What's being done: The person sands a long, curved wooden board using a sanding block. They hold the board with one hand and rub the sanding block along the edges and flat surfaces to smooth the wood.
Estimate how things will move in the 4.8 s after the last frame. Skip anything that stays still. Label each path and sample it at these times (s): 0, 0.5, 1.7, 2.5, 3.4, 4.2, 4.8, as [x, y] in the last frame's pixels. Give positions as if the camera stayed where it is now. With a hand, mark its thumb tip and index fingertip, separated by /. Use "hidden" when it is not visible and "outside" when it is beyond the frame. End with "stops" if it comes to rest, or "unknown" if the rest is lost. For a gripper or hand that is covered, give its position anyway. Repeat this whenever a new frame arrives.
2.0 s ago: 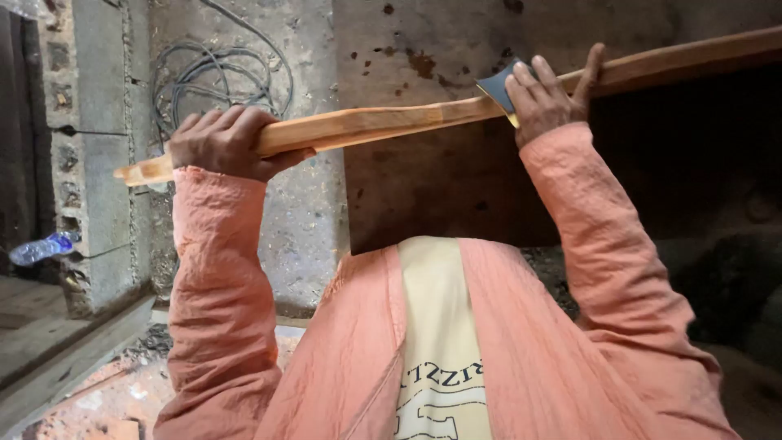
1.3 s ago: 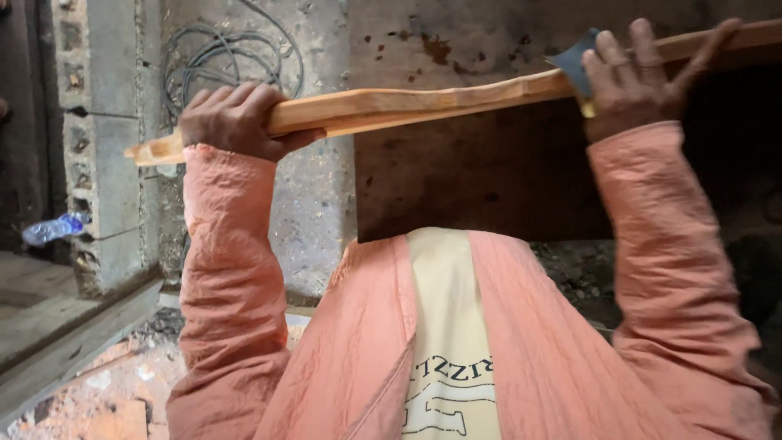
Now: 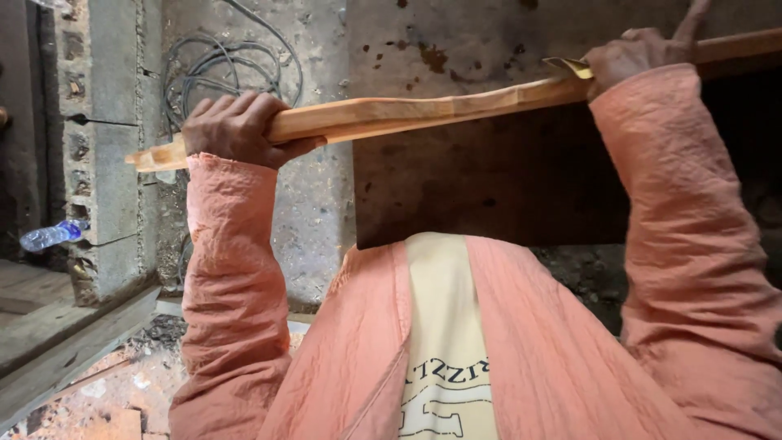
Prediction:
dark sanding pad with yellow edge: [572, 68] [559, 70] [508, 88] [543, 89] [499, 87] [510, 101] [509, 91]
right hand: [594, 87]/[590, 82] [586, 80]/[574, 89] [524, 109]/[511, 80] [567, 84]/[553, 77] [519, 102]/[508, 80] [511, 119]/[513, 100] [527, 105]/[510, 83]

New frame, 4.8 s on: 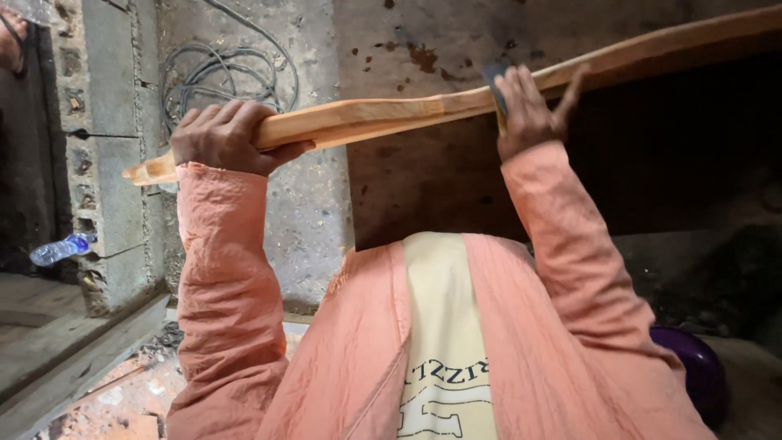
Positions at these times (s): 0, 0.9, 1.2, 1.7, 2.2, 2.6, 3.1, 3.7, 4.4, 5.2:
long curved wooden board: [463, 104] [479, 115] [453, 128] [446, 130] [435, 129] [461, 127] [439, 131] [434, 125] stops
dark sanding pad with yellow edge: [497, 88] [566, 91] [479, 134] [471, 143] [460, 136] [464, 140] [468, 145] [472, 126] [462, 126] [455, 123]
left hand: [314, 141]/[268, 121] [382, 171]/[342, 149] [376, 206]/[373, 178] [381, 216]/[374, 179] [373, 218]/[375, 178] [378, 221]/[373, 179] [373, 220]/[373, 185] [365, 216]/[364, 177] [366, 215]/[369, 170] [365, 213]/[369, 167]
right hand: [517, 102]/[498, 80] [590, 93]/[573, 95] [496, 143]/[484, 130] [481, 158]/[475, 140] [475, 150]/[466, 132] [505, 144]/[505, 126] [469, 168]/[474, 138] [472, 144]/[476, 116] [482, 139]/[465, 121] [468, 130]/[456, 113]

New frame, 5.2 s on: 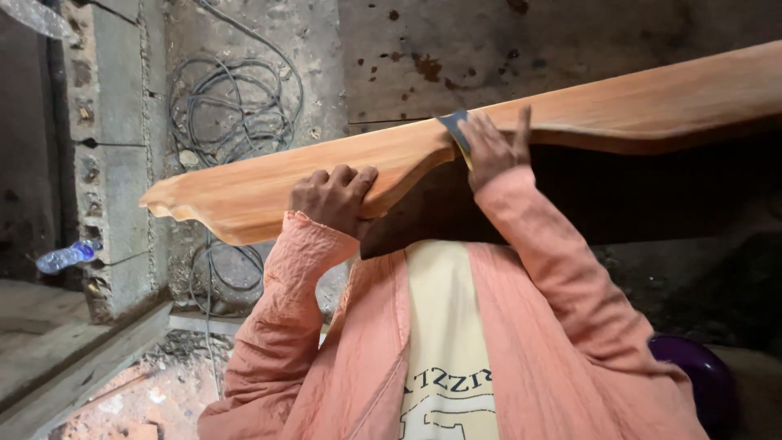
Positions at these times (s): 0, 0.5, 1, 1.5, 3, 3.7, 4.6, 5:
long curved wooden board: [434, 137] [459, 131] [456, 126] [454, 126] [455, 126] stops
dark sanding pad with yellow edge: [457, 131] [531, 89] [478, 117] [486, 113] [482, 113] [534, 104] [482, 103] [484, 99]
left hand: [368, 219]/[372, 173] [381, 206]/[368, 171] [377, 188]/[364, 156] [378, 183]/[361, 151] [379, 172]/[361, 144] [380, 178]/[365, 148] [374, 171]/[359, 143] [375, 164]/[356, 138]
right hand: [470, 137]/[459, 121] [520, 113]/[524, 73] [484, 130]/[484, 105] [510, 134]/[494, 110] [498, 123]/[492, 105] [562, 103]/[552, 114] [499, 114]/[486, 107] [489, 114]/[483, 98]

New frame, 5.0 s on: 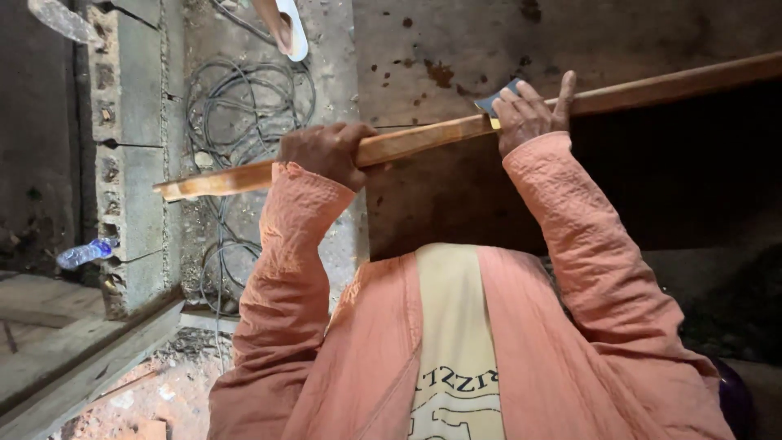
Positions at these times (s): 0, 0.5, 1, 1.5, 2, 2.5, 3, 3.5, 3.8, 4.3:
long curved wooden board: [472, 126] [465, 126] [477, 127] [479, 126] [473, 126] [472, 125] [449, 134] [453, 129] [446, 132] [453, 128]
dark sanding pad with yellow edge: [495, 104] [491, 110] [526, 86] [543, 106] [541, 111] [554, 114] [475, 134] stops
left hand: [387, 166]/[369, 141] [380, 170]/[371, 142] [379, 187]/[372, 159] [379, 180]/[376, 160] [385, 187]/[374, 150] [384, 183]/[375, 151] [383, 188]/[374, 156] [385, 181]/[374, 149] [381, 180]/[375, 150] [382, 177]/[370, 144]
right hand: [500, 118]/[494, 102] [504, 130]/[495, 110] [572, 73]/[535, 70] [578, 107]/[546, 96] [557, 110]/[550, 106] [541, 119]/[550, 121] [489, 145]/[473, 124] [494, 136]/[475, 115] stops

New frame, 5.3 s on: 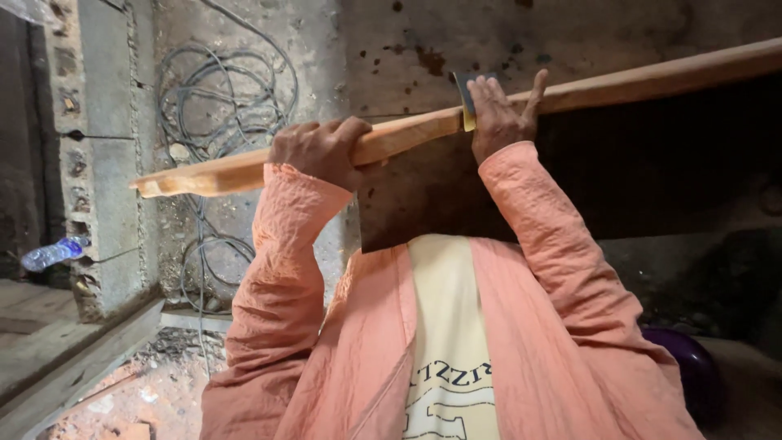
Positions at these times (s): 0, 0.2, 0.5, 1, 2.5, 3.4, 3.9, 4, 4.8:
long curved wooden board: [451, 120] [445, 119] [448, 120] [447, 121] [444, 107] [452, 107] [467, 101] stops
dark sanding pad with yellow edge: [468, 97] [471, 116] [466, 100] [467, 113] [466, 102] [466, 98] [522, 129] [552, 98] [505, 80]
left hand: [377, 155]/[360, 139] [382, 169]/[361, 133] [374, 168]/[361, 135] [381, 163]/[361, 141] [373, 135]/[342, 113] stops
right hand: [482, 110]/[470, 83] [486, 126]/[470, 104] [482, 109]/[469, 89] [487, 126]/[472, 97] [487, 111]/[470, 86] [481, 108]/[469, 84] [531, 139]/[512, 105] [565, 119]/[545, 85] [517, 95]/[507, 69]

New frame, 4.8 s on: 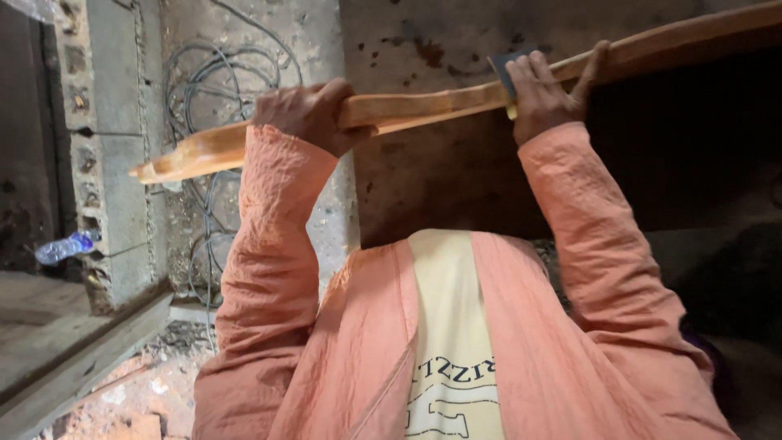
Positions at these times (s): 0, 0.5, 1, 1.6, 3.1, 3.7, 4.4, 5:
long curved wooden board: [469, 99] [471, 99] [467, 98] [469, 98] [473, 100] [472, 107] [495, 114] [489, 135]
dark sanding pad with yellow edge: [508, 76] [505, 71] [504, 74] [511, 86] [539, 78] [522, 99] [756, 160] [718, 205]
left hand: [372, 130]/[341, 108] [373, 131]/[339, 110] [373, 130]/[338, 111] [375, 132]/[339, 110] [374, 131]/[345, 113] [379, 148]/[353, 135] [395, 201]/[375, 181] [404, 242]/[400, 211]
right hand: [521, 91]/[510, 64] [520, 85]/[507, 60] [512, 97]/[507, 66] [521, 103]/[514, 77] [563, 84]/[550, 63] [540, 109]/[535, 87] [759, 164]/[708, 140] [705, 210]/[678, 199]

